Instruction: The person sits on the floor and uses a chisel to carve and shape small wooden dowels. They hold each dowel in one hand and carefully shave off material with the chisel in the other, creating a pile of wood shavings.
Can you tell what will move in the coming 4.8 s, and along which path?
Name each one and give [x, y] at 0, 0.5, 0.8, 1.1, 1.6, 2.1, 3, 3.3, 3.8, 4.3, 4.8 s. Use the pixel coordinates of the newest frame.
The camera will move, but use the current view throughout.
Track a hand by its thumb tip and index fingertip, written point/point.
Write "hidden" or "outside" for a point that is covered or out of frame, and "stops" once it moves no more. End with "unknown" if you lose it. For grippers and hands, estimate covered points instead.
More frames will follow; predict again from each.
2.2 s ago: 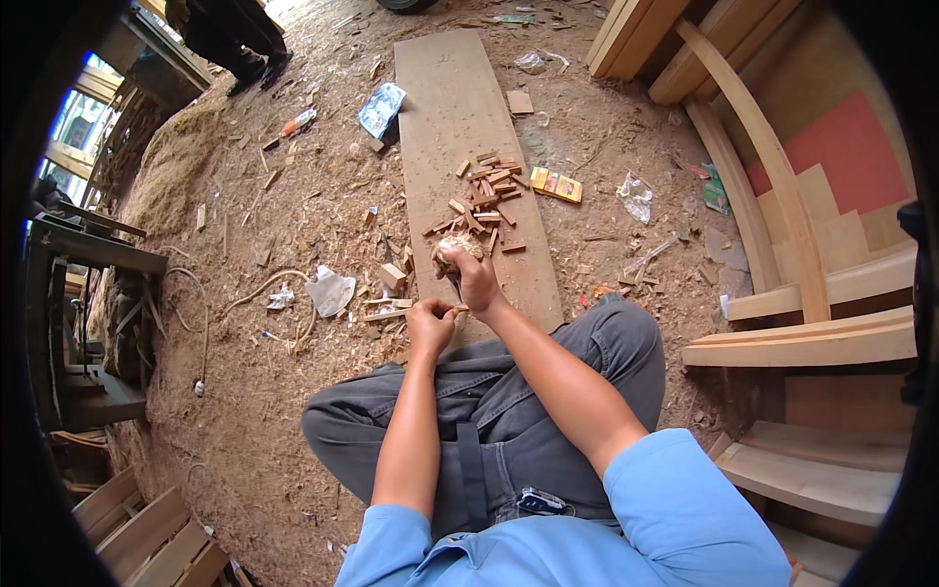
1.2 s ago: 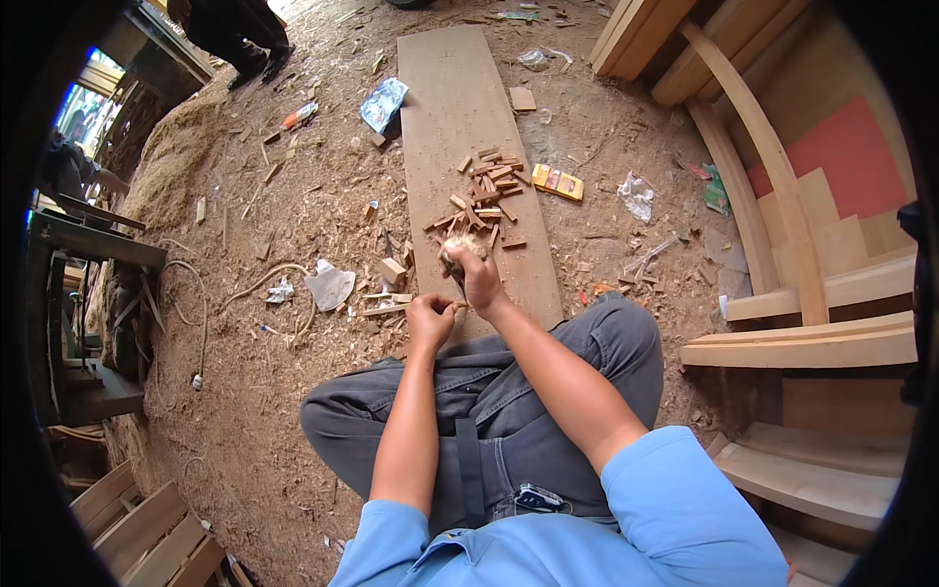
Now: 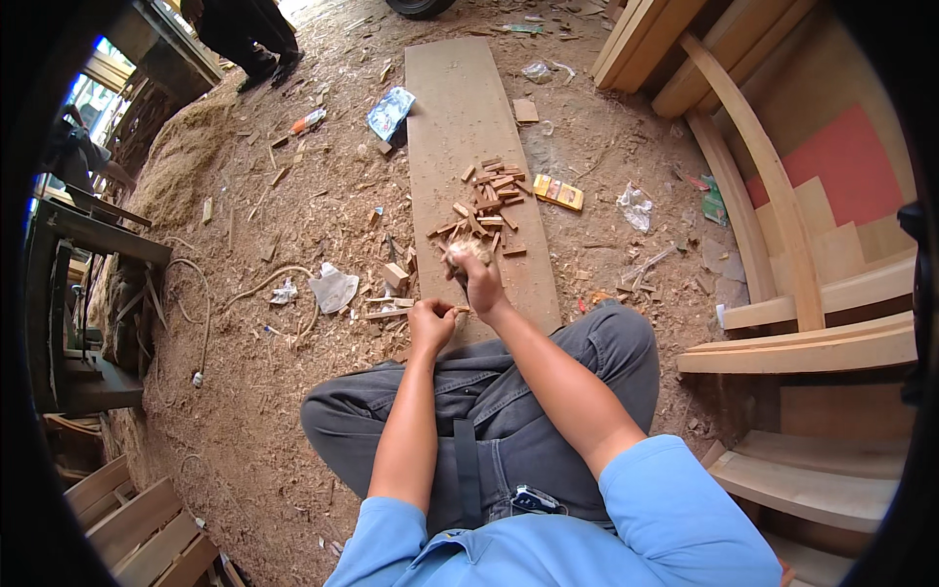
chisel with frayed handle end: [462, 273] [467, 268] [483, 250] [511, 303] [533, 271] [453, 205] [439, 263] [436, 266] [440, 261] [439, 269] [434, 274]
small wooden dowel: [461, 308] [463, 310] [446, 285] [424, 260] [436, 263] [450, 280] [450, 300] stops
left hand: [454, 310]/[451, 310] [454, 312]/[450, 311] [441, 291]/[438, 291] [421, 272]/[420, 268] [430, 273]/[428, 271] [444, 284]/[441, 285] [443, 301]/[439, 302] stops
right hand: [451, 251]/[444, 260] [463, 244]/[455, 252] [470, 242]/[479, 241] [491, 296]/[504, 289] [524, 245]/[515, 252] [440, 189]/[433, 194] [435, 239]/[421, 247] [430, 244]/[416, 254] [437, 245]/[424, 253] [436, 248]/[423, 255] [431, 251]/[420, 265]

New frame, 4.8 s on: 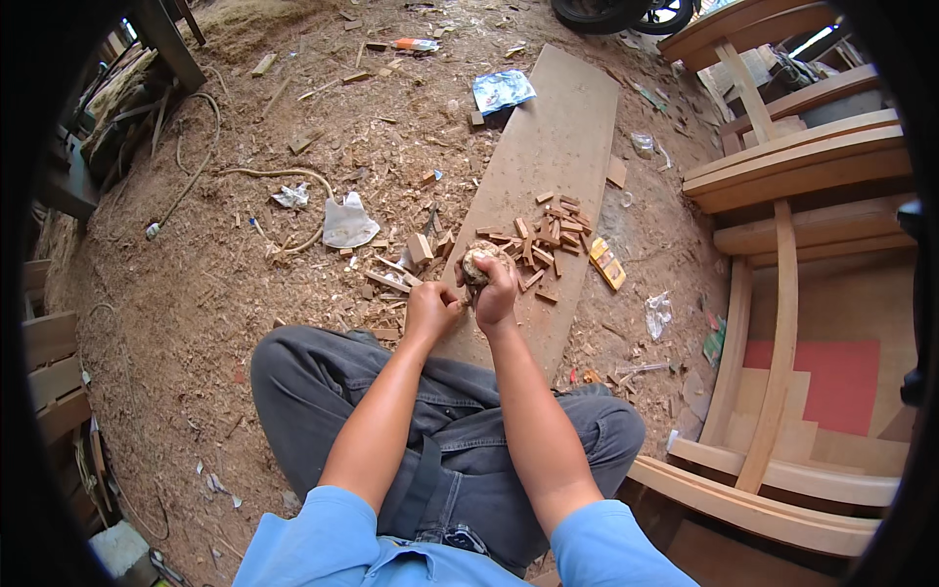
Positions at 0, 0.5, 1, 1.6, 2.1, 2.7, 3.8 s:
chisel with frayed handle end: [475, 279] [488, 275] [494, 270] [480, 275] [491, 270] [481, 277] [477, 278]
right hand: [487, 255]/[467, 261] [500, 253]/[477, 254] [499, 253]/[480, 252] [490, 254]/[472, 255] [501, 252]/[483, 249] [495, 252]/[474, 251] [489, 254]/[475, 250]

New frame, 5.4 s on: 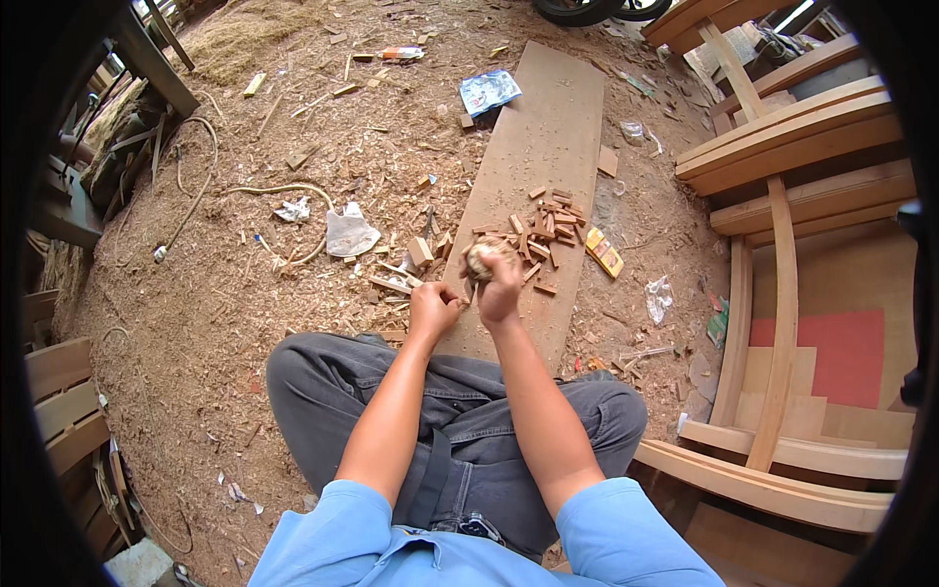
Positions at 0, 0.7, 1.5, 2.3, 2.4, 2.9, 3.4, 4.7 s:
chisel with frayed handle end: [480, 273] [508, 264] [518, 308] [522, 304] [524, 304] [507, 318] [503, 306] [492, 272]
small wooden dowel: [462, 299] [463, 286] [484, 272] [478, 264] [478, 263] [480, 260] [474, 264] [461, 303]
left hand: [455, 304]/[452, 303] [457, 290]/[451, 291] [457, 269]/[465, 277] [460, 275]/[454, 260] [459, 278]/[454, 264] [462, 282]/[457, 272] [464, 271]/[459, 263] [454, 302]/[456, 294]
right hand: [482, 258]/[468, 256] [523, 241]/[509, 238] [502, 302]/[530, 290] [512, 299]/[539, 284] [513, 295]/[541, 280] [512, 304]/[546, 296] [482, 304]/[510, 282] [505, 246]/[488, 246]

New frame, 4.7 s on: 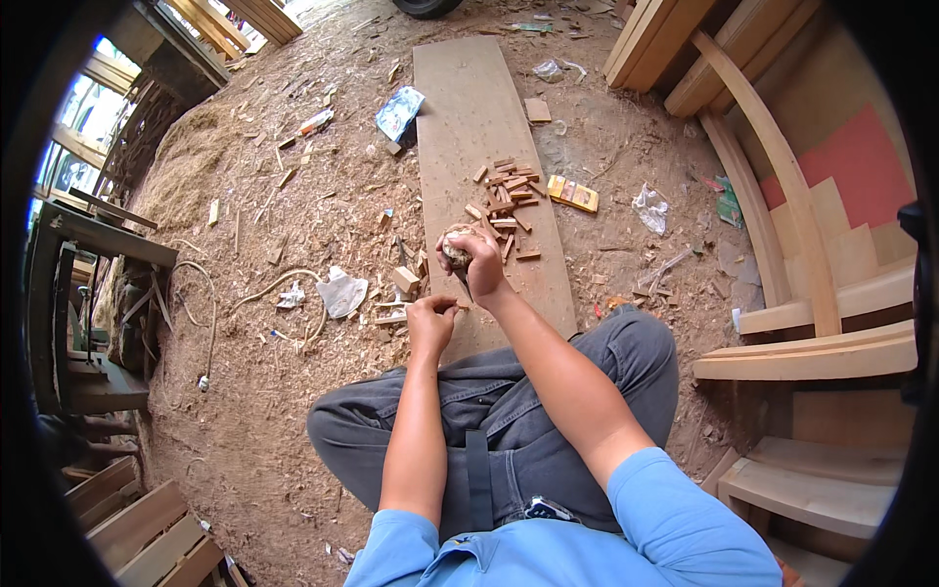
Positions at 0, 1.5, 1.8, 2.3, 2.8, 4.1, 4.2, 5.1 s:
chisel with frayed handle end: [459, 267] [460, 267] [459, 270] [460, 270] [474, 244] [451, 266] stops
right hand: [458, 239]/[444, 246] [459, 246]/[445, 256] [461, 246]/[448, 255] [459, 249]/[446, 259] [479, 218]/[460, 226] [448, 250]/[439, 244] stops

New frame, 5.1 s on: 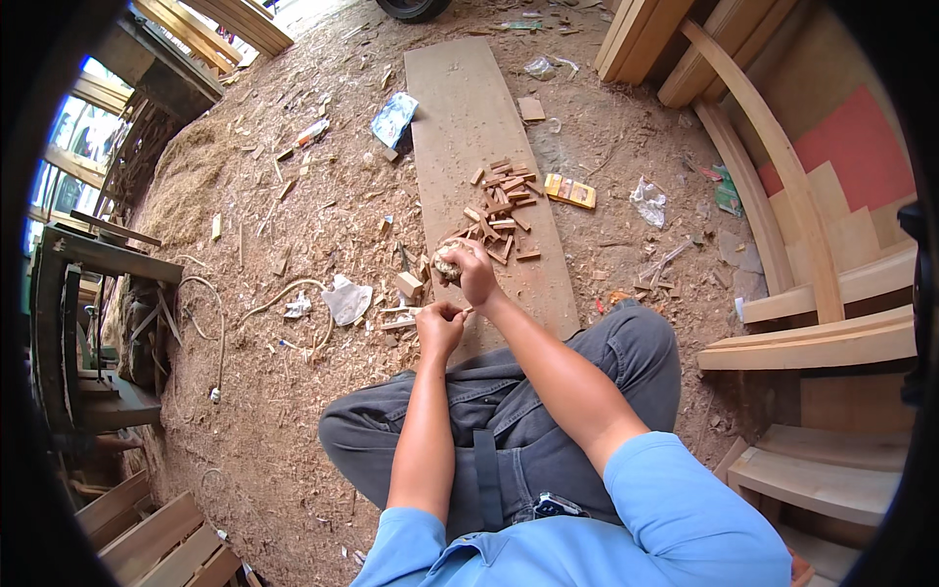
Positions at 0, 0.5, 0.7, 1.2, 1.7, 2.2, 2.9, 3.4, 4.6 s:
chisel with frayed handle end: [452, 273] [454, 278] [449, 271] [473, 247] [464, 248] [452, 255] [441, 279] [473, 265] [493, 266]
small wooden dowel: [467, 310] [466, 311] [467, 311] [462, 293] [431, 258] [414, 263] [406, 263] [371, 260] [416, 258]
left hand: [463, 313]/[459, 313] [464, 313]/[460, 314] [463, 313]/[458, 312] [455, 302]/[451, 299] [426, 274]/[420, 267] [415, 273]/[400, 259] [414, 272]/[402, 254] [369, 275]/[376, 255] [419, 268]/[425, 261]
right hand: [450, 251]/[444, 247] [445, 258]/[437, 258] [447, 256]/[440, 258] [475, 223]/[461, 227] [442, 245]/[443, 242] [431, 253]/[430, 243] [422, 267]/[421, 258] [452, 267]/[472, 234] [500, 308]/[475, 241]

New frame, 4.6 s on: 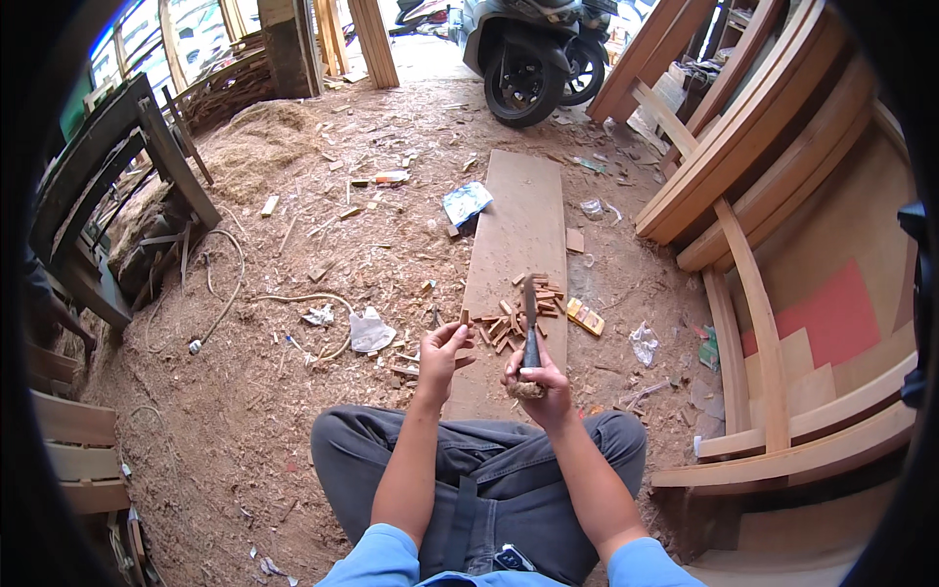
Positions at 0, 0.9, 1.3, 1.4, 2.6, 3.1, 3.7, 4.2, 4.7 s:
chisel with frayed handle end: [531, 343] [496, 363] [489, 369] [494, 360] [491, 369] [522, 354] [489, 370] [504, 360] [491, 366]
small wooden dowel: [465, 318] [461, 320] [461, 325] [468, 321] [466, 322] [484, 325] [468, 320] stops
right hand: [529, 374]/[521, 321] [489, 375]/[491, 339] [484, 379]/[482, 345] [496, 363]/[498, 331] [487, 378]/[486, 344] [517, 354]/[526, 327] [483, 377]/[483, 348] [501, 364]/[507, 335] [486, 372]/[490, 344]

